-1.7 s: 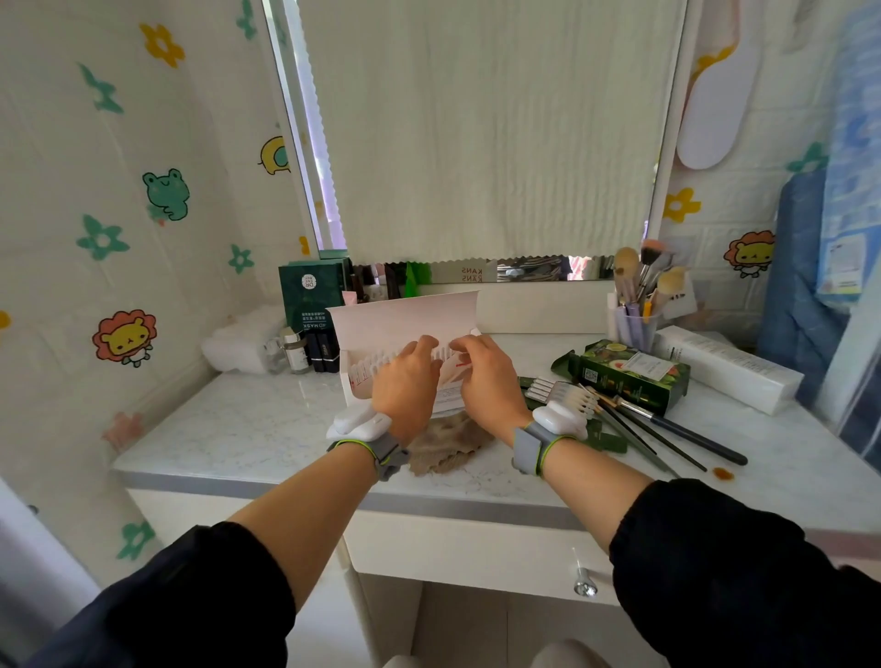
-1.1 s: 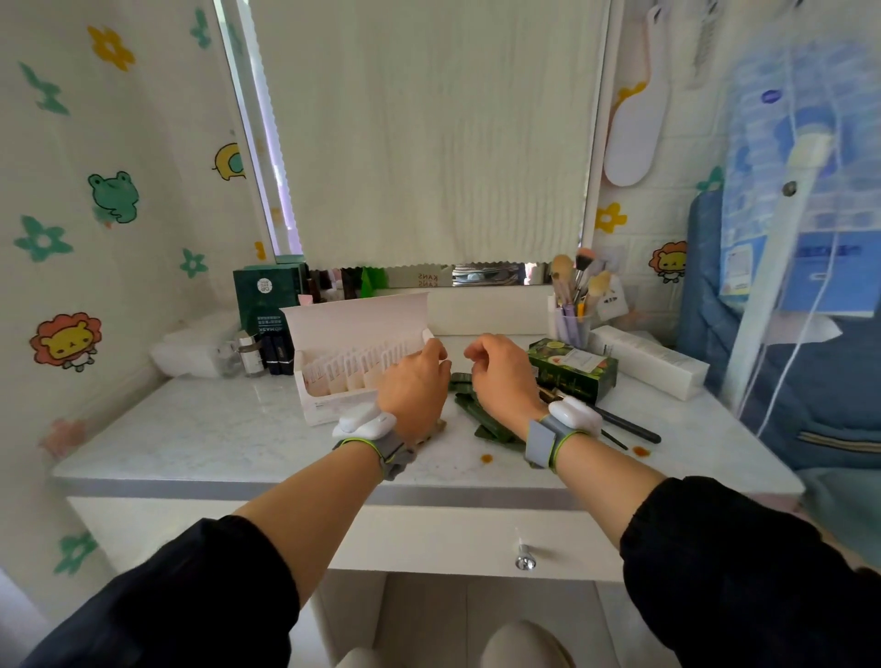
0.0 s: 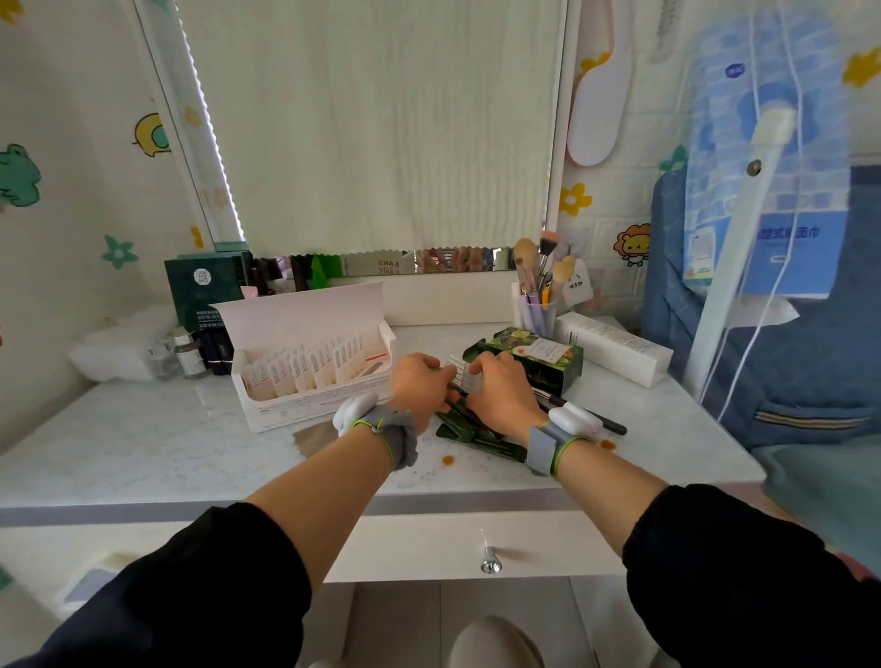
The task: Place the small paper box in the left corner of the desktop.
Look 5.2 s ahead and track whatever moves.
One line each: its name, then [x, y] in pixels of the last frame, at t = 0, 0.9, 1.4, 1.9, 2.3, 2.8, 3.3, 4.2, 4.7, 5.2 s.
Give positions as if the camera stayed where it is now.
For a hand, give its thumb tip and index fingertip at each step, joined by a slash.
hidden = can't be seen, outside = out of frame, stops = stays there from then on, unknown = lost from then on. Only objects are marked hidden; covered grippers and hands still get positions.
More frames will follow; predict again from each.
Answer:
white paper box with open lid: [311, 359] [311, 359] [311, 359] [311, 359] [311, 359] [311, 359] [311, 359] [315, 352] [318, 353] [282, 349]
strip of small white ampoules: [461, 375] [382, 334] [353, 326] [360, 343] [367, 351] [370, 354] [362, 354] hidden hidden hidden
left hand: [449, 370]/[439, 366] [357, 324]/[362, 320] [328, 313]/[330, 306] [335, 335]/[339, 330] [344, 342]/[355, 331] [353, 341]/[365, 339] [334, 348]/[340, 329] [278, 402]/[228, 365] [294, 412]/[243, 359] [263, 418]/[199, 368]
right hand: [473, 392]/[473, 368] [378, 360]/[396, 313] [392, 333]/[367, 296] [397, 340]/[375, 308] [395, 342]/[366, 317] [392, 344]/[364, 327] [396, 343]/[373, 321] [325, 388]/[319, 380] [333, 390]/[321, 388] [310, 389]/[297, 388]

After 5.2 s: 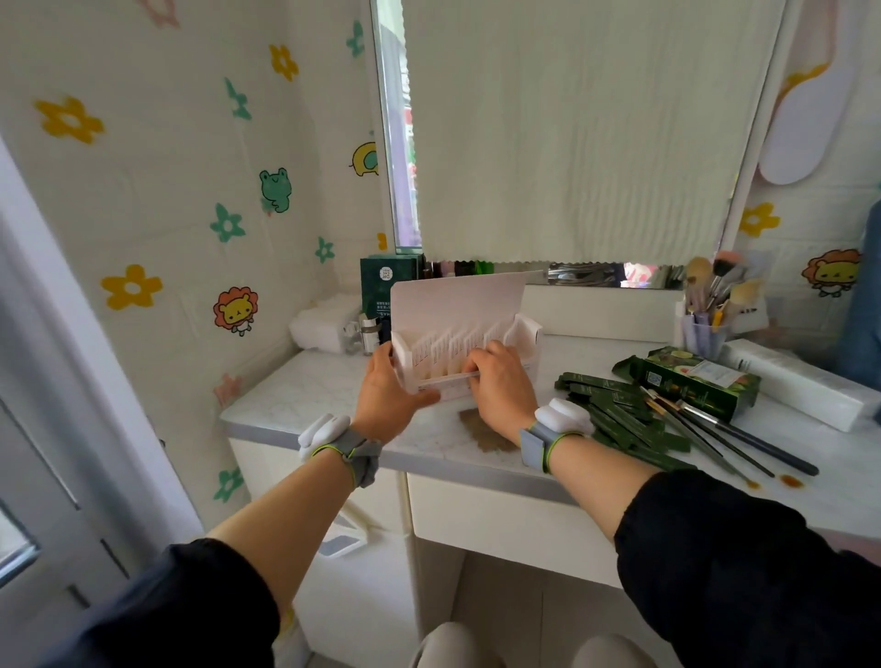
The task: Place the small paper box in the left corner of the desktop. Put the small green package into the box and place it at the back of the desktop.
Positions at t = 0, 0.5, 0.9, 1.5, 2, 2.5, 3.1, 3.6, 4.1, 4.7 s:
white paper box with open lid: [461, 337] [386, 354] [330, 367] [276, 370] [266, 359] [257, 356] stops
left hand: [442, 393]/[396, 345] [368, 420]/[321, 390] [314, 439]/[260, 412] [266, 435]/[209, 425] [255, 397]/[201, 385] [253, 389]/[189, 379] [255, 388]/[211, 382] [321, 377]/[288, 371] [406, 369]/[383, 356] [527, 383]/[507, 371]
right hand: [480, 375]/[469, 373] [409, 395]/[404, 395] [353, 409]/[351, 409] [307, 423]/[288, 401] [287, 404]/[270, 369] [279, 394]/[266, 356] [296, 382]/[300, 359] [355, 375]/[363, 352] [448, 377]/[454, 356] [564, 384]/[569, 362]

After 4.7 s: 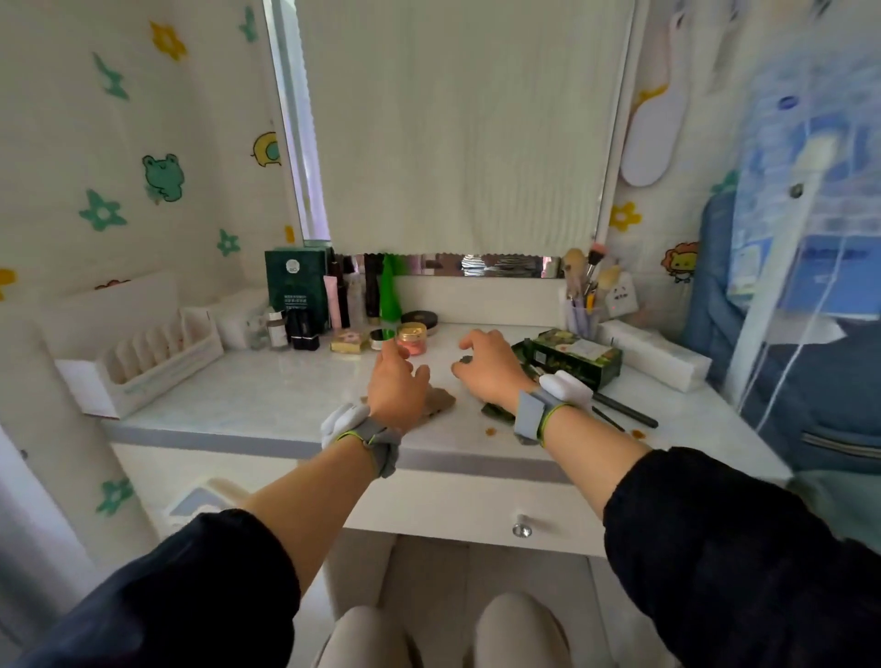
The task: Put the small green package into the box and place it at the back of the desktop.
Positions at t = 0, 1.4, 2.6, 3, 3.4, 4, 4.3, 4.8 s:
green printed carton: [574, 358] [553, 355] [508, 296] [511, 297] [516, 299] [519, 300] [524, 300] [529, 296]
bunch of green sachets: hidden hidden [501, 359] [501, 359] [509, 361] [511, 358] [510, 358] [481, 318]
left hand: [423, 365]/[405, 354] [529, 350]/[529, 326] [483, 289]/[486, 293] [480, 295]/[473, 296] [507, 367]/[499, 347] [504, 369]/[505, 349] [497, 365]/[499, 354] [484, 325]/[483, 323]
right hand: [455, 363]/[462, 344] [551, 362]/[577, 332] [494, 336]/[528, 273] [521, 335]/[538, 269] [528, 336]/[546, 270] [531, 337]/[550, 272] [534, 336]/[555, 270] [526, 330]/[562, 270]

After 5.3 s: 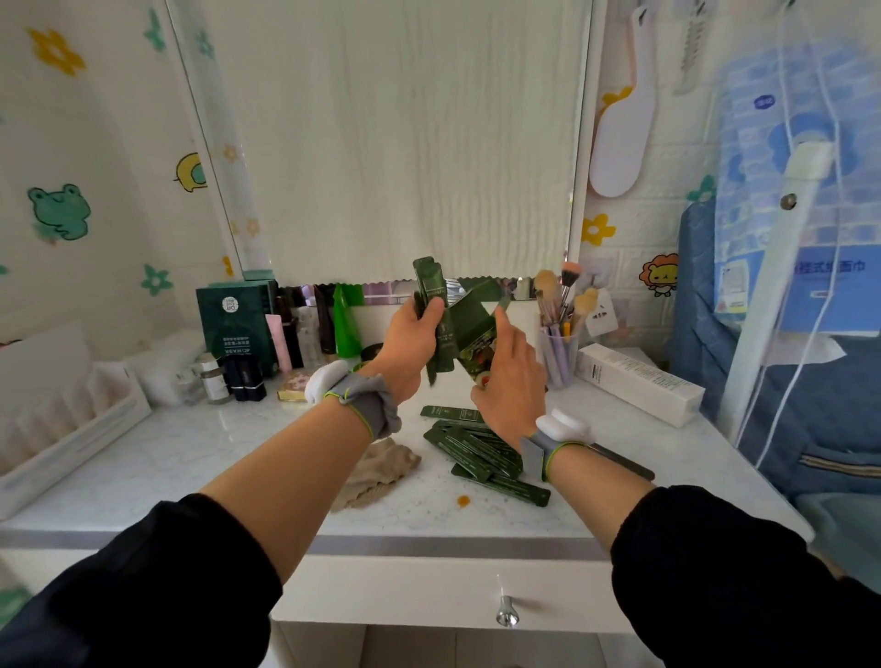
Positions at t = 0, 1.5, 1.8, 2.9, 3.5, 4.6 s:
green printed carton: [478, 331] [490, 329] [502, 335] [472, 352] [428, 370] [469, 349]
green stick sachet: hidden [464, 495] [468, 494] [419, 441] [379, 464] [389, 452]
brown cloth: [374, 472] [374, 472] [374, 472] [374, 472] [374, 472] [393, 474]
left hand: [436, 298]/[444, 305] [462, 399]/[462, 409] [437, 480]/[462, 472] [399, 436]/[405, 438] [344, 478]/[370, 472] [366, 456]/[374, 450]
right hand: [480, 383]/[501, 309] [498, 377]/[521, 299] [511, 388]/[535, 304] [479, 409]/[506, 323] [440, 427]/[461, 339] [478, 409]/[505, 320]

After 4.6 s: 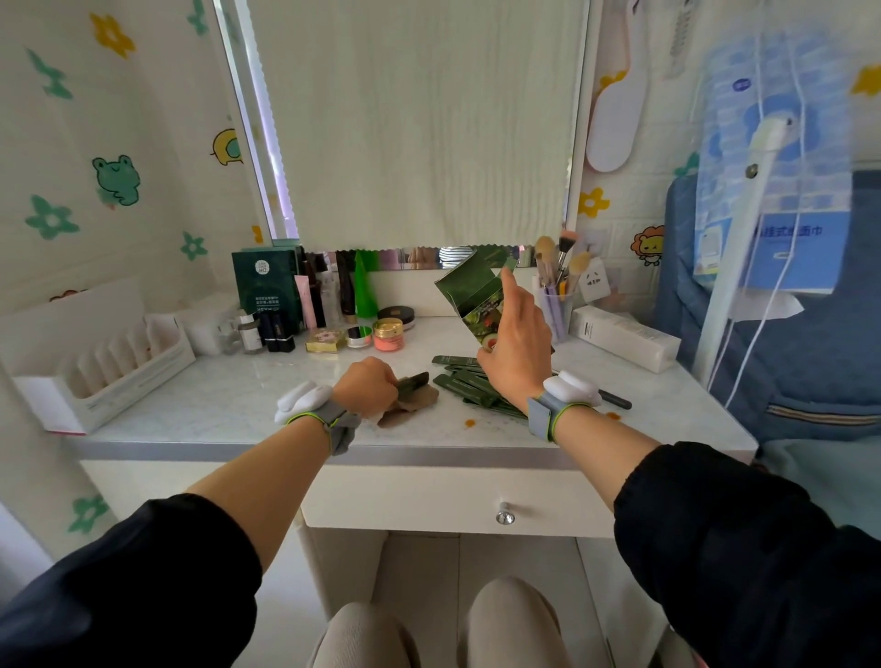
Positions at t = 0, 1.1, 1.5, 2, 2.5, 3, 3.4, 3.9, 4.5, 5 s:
green printed carton: [476, 296] [493, 304] [495, 307] [496, 302] [502, 292] [503, 280] [502, 280] [510, 278] [513, 277] [486, 287]
green stick sachet: [407, 386] [471, 394] [441, 389] [434, 360] [434, 348] [473, 347] [479, 351] [482, 348] [448, 301] [431, 236]
green stick sachet: [456, 361] [456, 361] [456, 361] [456, 361] [456, 361] [456, 361] [484, 348] [481, 330] [449, 296] [427, 238]
brown cloth: [412, 399] [476, 420] [447, 414] [440, 378] [434, 390] stops
left hand: [388, 388]/[393, 386] [487, 413]/[487, 412] [456, 414]/[457, 405] [439, 379]/[443, 377] [450, 350]/[437, 372] [468, 361]/[471, 347] [473, 368]/[470, 359] [471, 359]/[468, 348] [459, 310]/[443, 326] [449, 229]/[459, 261]
right hand: [483, 348]/[508, 270] [499, 351]/[526, 275] [502, 354]/[529, 280] [502, 347]/[530, 277] [510, 338]/[534, 267] [509, 327]/[535, 257] [504, 325]/[532, 259] [512, 323]/[541, 255] [509, 323]/[545, 254] [498, 333]/[512, 264]

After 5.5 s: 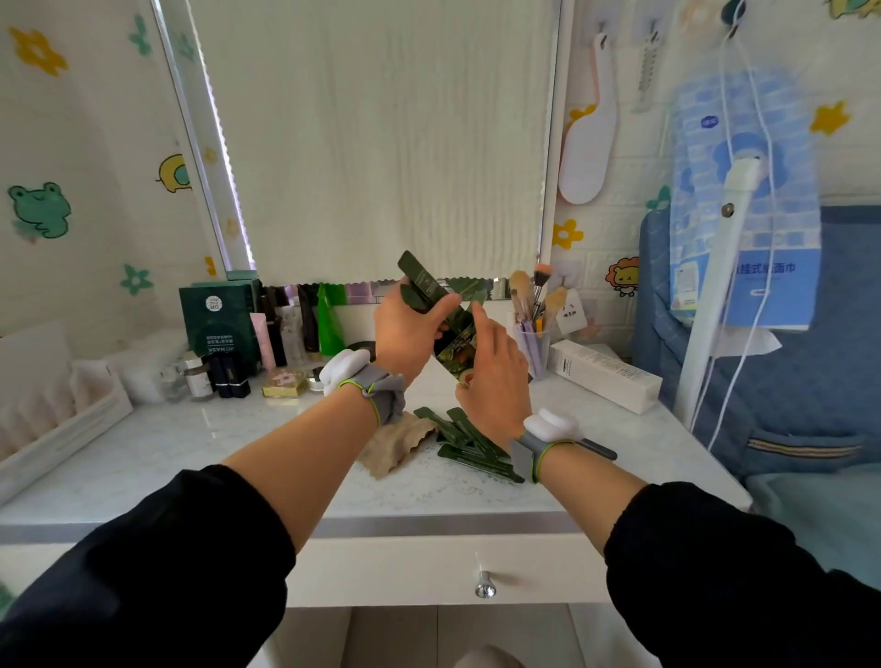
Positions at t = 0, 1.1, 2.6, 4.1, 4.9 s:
green printed carton: [458, 335] [468, 332] [496, 330] [503, 327] [520, 328]
green stick sachet: [438, 423] [438, 423] [454, 432] [454, 380] [478, 420]
left hand: [456, 293]/[438, 295] [442, 288]/[430, 292] [444, 433]/[450, 417] [439, 390]/[445, 381] [471, 425]/[473, 408]
right hand: [468, 379]/[478, 305] [476, 379]/[498, 306] [501, 381]/[532, 307] [500, 377]/[540, 305] [517, 379]/[559, 306]

